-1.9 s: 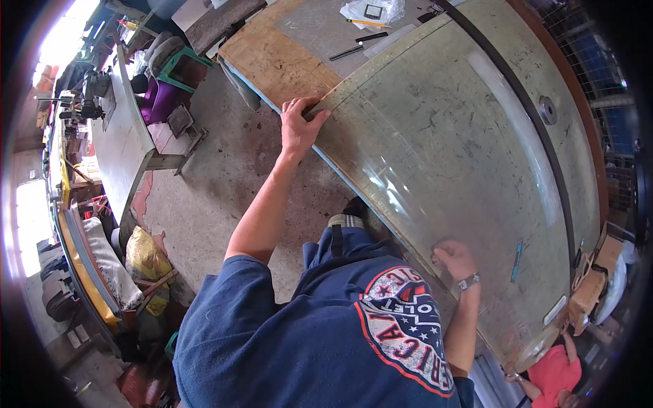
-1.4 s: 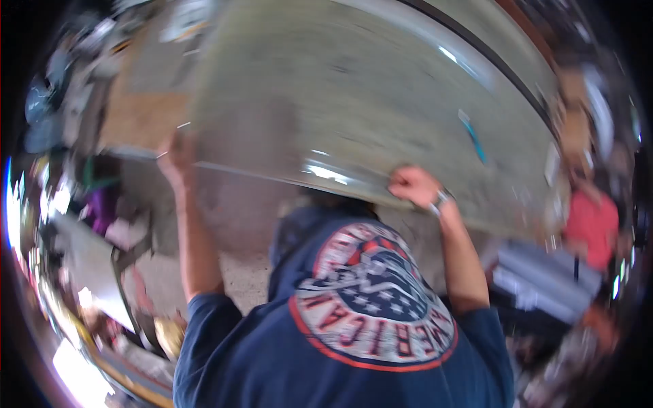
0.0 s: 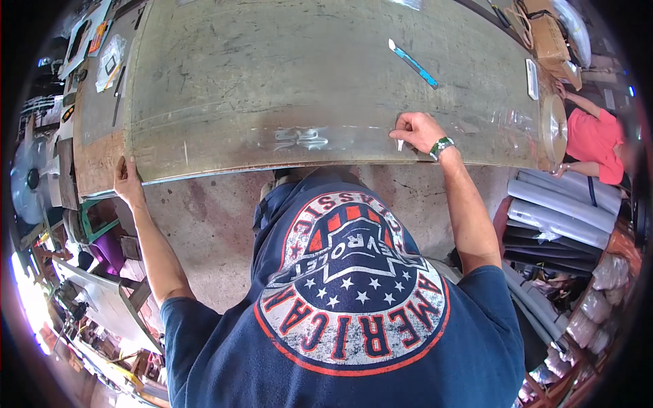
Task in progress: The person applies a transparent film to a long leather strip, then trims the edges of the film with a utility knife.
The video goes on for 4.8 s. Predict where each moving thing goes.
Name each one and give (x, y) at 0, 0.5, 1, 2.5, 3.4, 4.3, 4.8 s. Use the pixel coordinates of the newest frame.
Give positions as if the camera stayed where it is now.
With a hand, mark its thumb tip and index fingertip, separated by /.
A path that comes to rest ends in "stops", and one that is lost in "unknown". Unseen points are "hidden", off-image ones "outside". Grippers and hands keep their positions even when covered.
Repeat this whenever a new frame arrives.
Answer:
blue utility knife: (413, 64) (413, 64) (413, 64) (413, 64) (444, 92) (413, 176) (405, 167)
left hand: (131, 158)/(124, 157) (131, 158)/(122, 156) (131, 159)/(122, 157) (373, 138)/(392, 134) (372, 136)/(389, 131) (368, 134)/(387, 131) (367, 133)/(388, 129)
right hand: (393, 136)/(403, 134) (392, 135)/(404, 134) (392, 136)/(406, 132) (395, 135)/(407, 121) (459, 105)/(463, 108) (404, 161)/(399, 159) (394, 147)/(392, 145)

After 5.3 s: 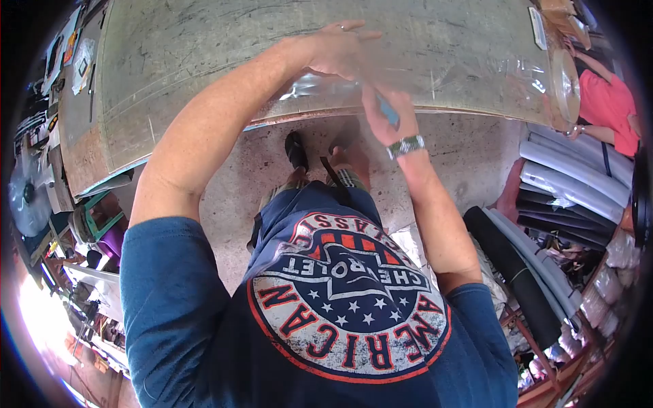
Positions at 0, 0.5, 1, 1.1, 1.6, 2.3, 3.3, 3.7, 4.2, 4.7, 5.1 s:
blue utility knife: (385, 106) (407, 71) (399, 56) (392, 32) (392, 32) (392, 32) (392, 32) (397, 45) (398, 42) (397, 14) outside
transparent film strip: (235, 104) (227, 99) (220, 99) (213, 101) (245, 50) outside outside stops
transparent film strip: hidden (473, 73) (473, 73) (473, 73) (473, 73) (473, 73) (473, 73) (473, 73) (436, 76) (420, 67) (376, 72)
left hand: (342, 77)/(369, 72) (338, 65)/(362, 55) (311, 71)/(308, 65) (315, 65)/(309, 58) (232, 50)/(227, 50) outside outside (305, 38)/(301, 22) (374, 50)/(370, 46) (340, 44)/(332, 45) (232, 87)/(229, 86)
right hand: (367, 88)/(372, 93) (400, 62)/(398, 41) (406, 49)/(402, 20) (376, 49)/(380, 20) outside outside outside (393, 47)/(409, 48) (398, 59)/(407, 54) (409, 28)/(413, 27) outside

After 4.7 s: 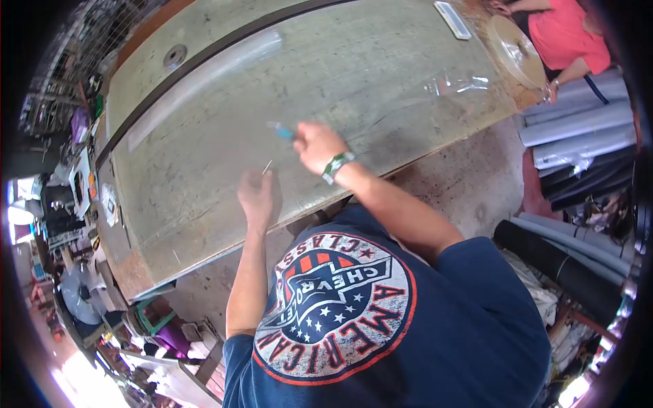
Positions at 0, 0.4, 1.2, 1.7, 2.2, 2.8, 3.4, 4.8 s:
blue utility knife: (287, 134) (278, 103) (295, 100) stops
transparent film strip: (342, 153) (299, 181) (186, 255) (195, 243) (195, 245) (197, 250) (225, 232) (238, 220)
left hand: (266, 174)/(261, 177) (211, 228)/(211, 226) (150, 272)/(149, 275) (148, 271)/(144, 271) (148, 271)/(144, 272) (151, 270)/(146, 272) (150, 268)/(148, 269) (152, 232)/(140, 230)
right hand: (298, 142)/(302, 137) (287, 103)/(287, 102) (212, 228)/(217, 229) (229, 226)/(233, 226) (229, 225)/(233, 225) (228, 224)/(232, 224) (304, 188)/(309, 183) (305, 183)/(317, 167)

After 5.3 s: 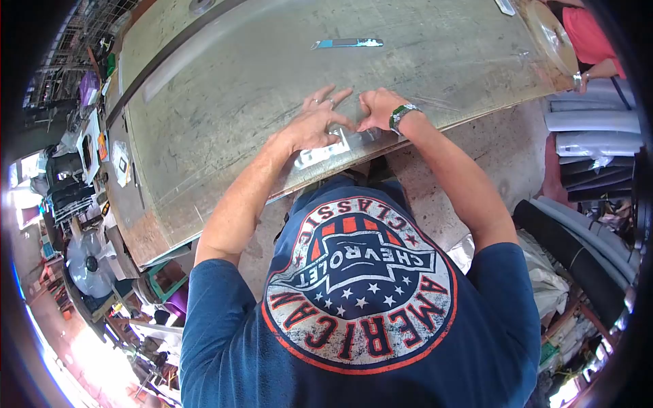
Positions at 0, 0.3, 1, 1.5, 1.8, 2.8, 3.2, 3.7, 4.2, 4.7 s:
blue utility knife: (348, 43) (348, 43) (353, 46) (393, 57) (399, 64) (367, 153) (367, 162) (384, 103) (367, 79) (366, 93)
transparent film strip: (260, 171) (264, 169) (259, 175) (253, 184) (254, 185) (257, 187) (253, 186) (249, 180) (246, 180) (261, 132)
left hand: (334, 141)/(352, 130) (333, 143)/(353, 130) (335, 141)/(352, 127) (332, 145)/(350, 129) (332, 142)/(349, 128) (331, 141)/(350, 127) (330, 141)/(352, 128) (325, 133)/(341, 116) (303, 140)/(297, 137) (264, 125)/(258, 121)
right hand: (361, 130)/(371, 111) (360, 131)/(369, 112) (378, 55)/(382, 48) (386, 57)/(393, 54) (379, 57)/(393, 69) (348, 143)/(349, 140) (344, 152)/(350, 154) (381, 100)/(366, 82) (367, 104)/(355, 85) (264, 98)/(269, 103)

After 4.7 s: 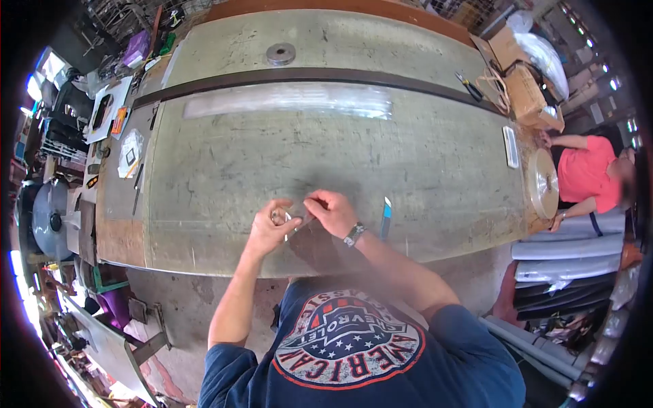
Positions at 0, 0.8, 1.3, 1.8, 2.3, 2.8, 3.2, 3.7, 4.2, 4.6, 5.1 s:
blue utility knife: (386, 219) (386, 219) (386, 219) (386, 219) (388, 214) (378, 222) (405, 193) (397, 174) (401, 185) stops
transparent film strip: (291, 224) (280, 110) (281, 113) (288, 93) stops
transparent film strip: (449, 230) hidden hidden hidden (448, 236) (408, 240) (392, 245) (339, 262) (263, 252) (279, 254) (354, 240)
left hand: (299, 222)/(293, 215) (189, 104)/(186, 106) (182, 109)/(181, 109) (178, 116)/(174, 112) (389, 233)/(393, 220) (364, 250)/(362, 239) (348, 243)/(343, 242) (266, 257)/(264, 241) (177, 237)/(170, 215) (167, 238)/(164, 232) (362, 255)/(359, 248)
right hand: (309, 201)/(309, 205) (391, 94)/(392, 99) (395, 105)/(395, 105) (426, 136)/(428, 136) (376, 239)/(392, 237) (385, 239)/(393, 237) (416, 218)/(417, 214) (393, 201)/(403, 193) (338, 276)/(330, 261) (382, 259)/(377, 256) (371, 240)/(368, 242)

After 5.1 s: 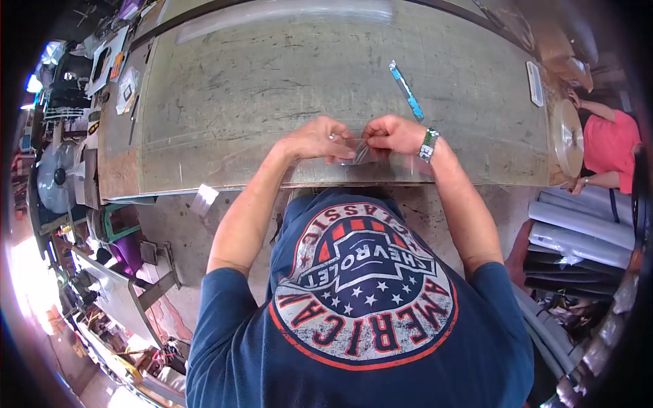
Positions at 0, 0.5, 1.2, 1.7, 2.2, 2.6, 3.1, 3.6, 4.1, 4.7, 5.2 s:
transparent film strip: (355, 153) (289, 169) (217, 160) (220, 166) (203, 168) (203, 169) (200, 170) (237, 165) (258, 165) stops
left hand: (353, 156)/(351, 149) (229, 196)/(226, 192) (153, 174)/(153, 175) (154, 173)/(154, 175) (143, 176)/(141, 179) (142, 174)/(138, 175) stops
right hand: (366, 142)/(363, 145) (363, 145)/(370, 147) (349, 150)/(357, 152) (347, 153)/(353, 155) (313, 157)/(319, 160) (319, 158)/(325, 159) (318, 157)/(324, 159) (333, 159)/(342, 159) (364, 163)/(374, 161) (368, 162)/(380, 158) (369, 162)/(388, 156)

